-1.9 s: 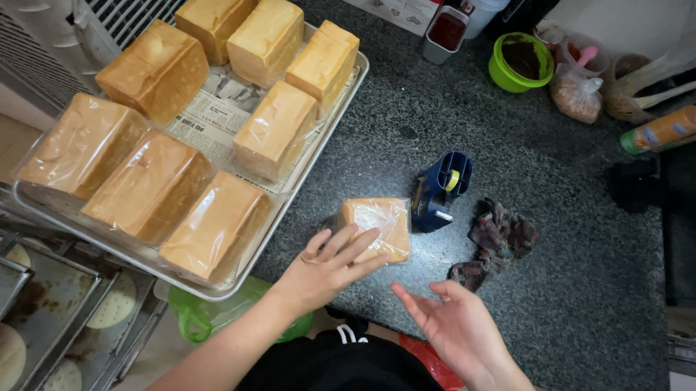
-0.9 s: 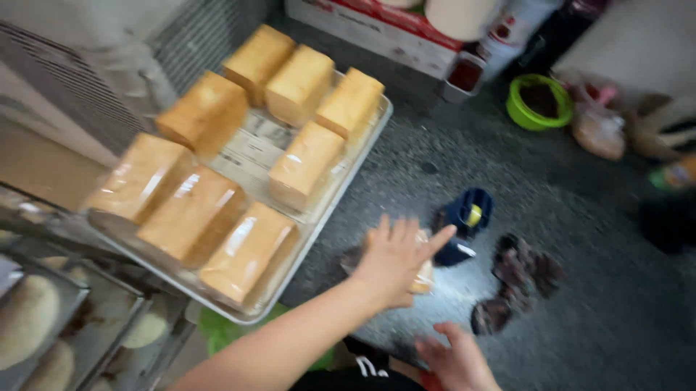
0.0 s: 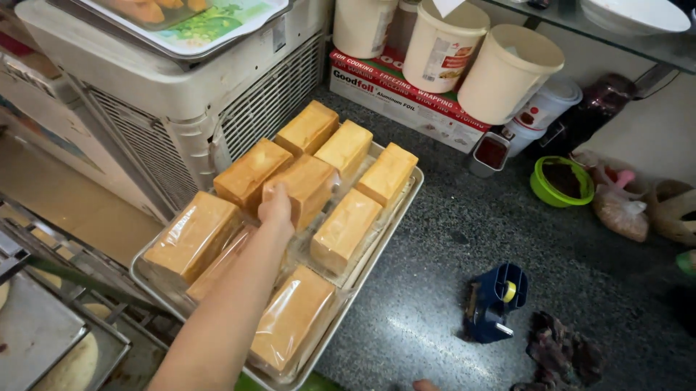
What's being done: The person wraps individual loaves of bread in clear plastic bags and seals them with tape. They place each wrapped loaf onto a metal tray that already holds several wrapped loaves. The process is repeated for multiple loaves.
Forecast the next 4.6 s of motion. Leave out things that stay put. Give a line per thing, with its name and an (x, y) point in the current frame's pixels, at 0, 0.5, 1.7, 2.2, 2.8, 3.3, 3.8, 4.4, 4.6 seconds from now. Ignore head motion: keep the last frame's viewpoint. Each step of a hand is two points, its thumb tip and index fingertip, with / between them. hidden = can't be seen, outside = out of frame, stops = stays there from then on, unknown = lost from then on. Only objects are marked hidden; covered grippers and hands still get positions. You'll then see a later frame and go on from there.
golden bread loaf: (250, 174) (250, 174) (264, 152) (420, 323) (438, 330) stops
left hand: (290, 185)/(275, 200) (245, 180)/(244, 196) (248, 159)/(222, 153) (444, 366)/(448, 345) outside outside outside outside outside

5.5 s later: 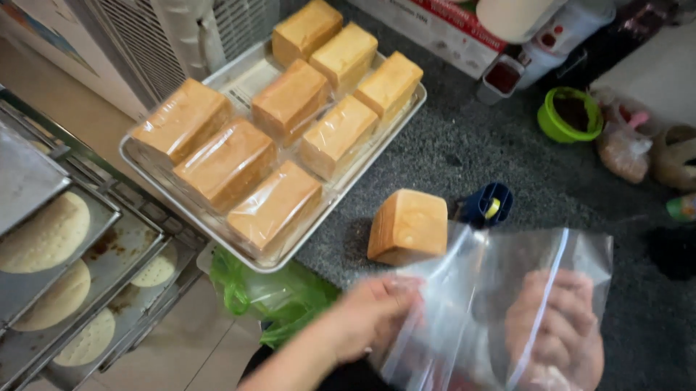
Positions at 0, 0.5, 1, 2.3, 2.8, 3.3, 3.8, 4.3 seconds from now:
clear plastic bag: (489, 310) (438, 245) (446, 289) (449, 327) (455, 278) (405, 314) (410, 280) (400, 255)
left hand: (413, 296)/(421, 285) (353, 195)/(374, 200) (419, 316)/(414, 312) (419, 302)/(392, 292) (424, 108)/(433, 113) (371, 246)/(377, 249) (388, 201)/(391, 207) (394, 194)/(399, 200)
right hand: (589, 278)/(589, 284) (525, 284)/(530, 280) (446, 353)/(484, 278) (527, 373)/(527, 358) (587, 180)/(569, 184) (449, 268)/(436, 274) (453, 208)/(446, 214) (427, 222)/(426, 219)

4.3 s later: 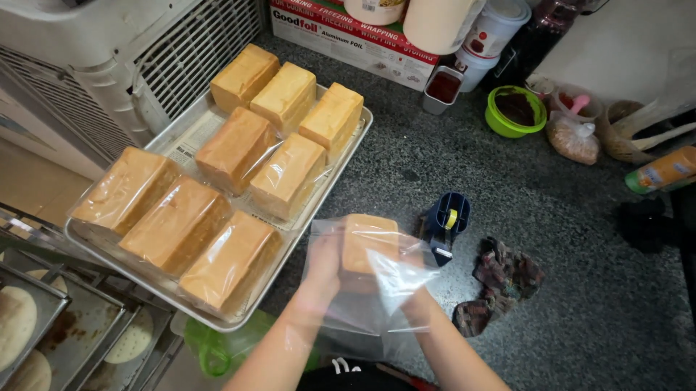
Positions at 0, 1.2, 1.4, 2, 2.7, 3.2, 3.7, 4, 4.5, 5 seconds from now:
golden bread loaf: (370, 251) (370, 251) (368, 260) (371, 259) (370, 251) (368, 260) (376, 260) (366, 279) (386, 294) (375, 283)
clear plastic bag: (368, 285) (357, 279) (352, 275) (356, 262) (371, 239) (369, 246) (384, 254) (380, 278) (395, 293) (376, 269)
left hand: (348, 227)/(355, 231) (334, 263)/(337, 268) (333, 264)/(336, 265) (335, 251)/(355, 244) (338, 234)/(369, 244) (333, 307)/(336, 280) (346, 233)/(343, 248) (334, 213)/(321, 246) (397, 246)/(398, 251) (334, 307)/(342, 294)
right hand: (391, 245)/(392, 242) (391, 281)/(384, 275) (382, 286)/(382, 268) (386, 283)/(380, 265) (415, 245)/(376, 260) (368, 318)/(374, 301) (435, 248)/(432, 262) (438, 298)/(450, 330) (384, 329)/(383, 357) (428, 243)/(429, 253)

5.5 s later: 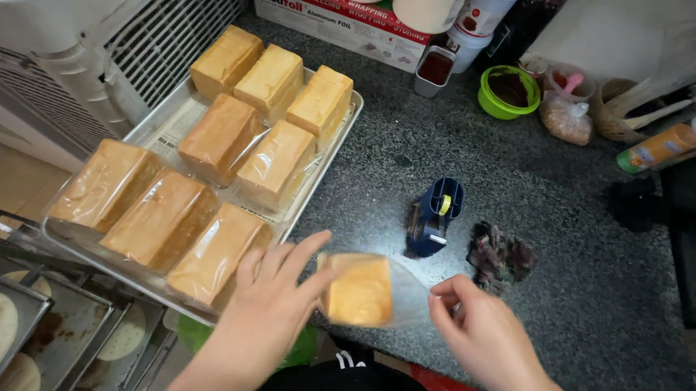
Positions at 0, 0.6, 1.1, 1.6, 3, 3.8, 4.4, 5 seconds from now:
clear plastic bag: (372, 289) (367, 282) (353, 270) (350, 273) (356, 283) stops
left hand: (307, 307)/(323, 272) (341, 298)/(308, 256) (337, 279)/(332, 250) (334, 221)/(342, 212) (349, 332)/(359, 295) (343, 332)/(366, 309) (345, 331)/(363, 308) (341, 326)/(368, 303)
right hand: (432, 301)/(435, 304) (379, 305)/(399, 267) (359, 303)/(356, 268) (331, 324)/(328, 280) (371, 294)/(356, 257) (346, 271)/(328, 258) (355, 321)/(350, 309) (349, 288)/(339, 279)

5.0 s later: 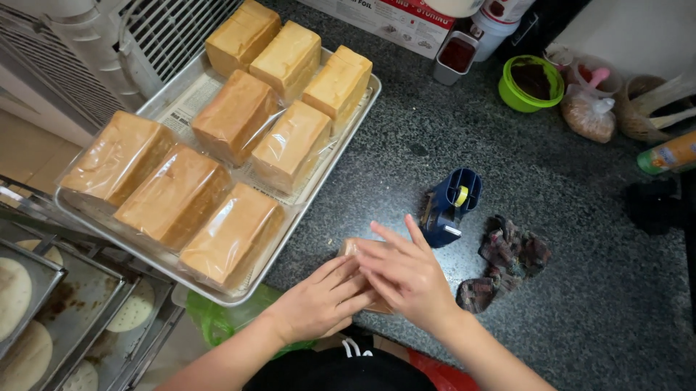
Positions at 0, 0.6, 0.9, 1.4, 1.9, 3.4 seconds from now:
golden bread loaf: (370, 276) (370, 273) (373, 272) (375, 274) (387, 273) (389, 272)
clear plastic bag: (370, 274) (370, 270) (373, 270) (376, 272) (387, 271) (389, 270)
left hand: (352, 310)/(382, 289) (353, 311)/(382, 285) (369, 304)/(384, 287) (359, 307)/(365, 292) (378, 313)/(387, 289) (381, 310)/(393, 289)
right hand: (364, 273)/(355, 263) (363, 269)/(354, 235) (366, 278)/(354, 256) (382, 326)/(371, 279) (471, 241)/(475, 229) (449, 242)/(443, 245)

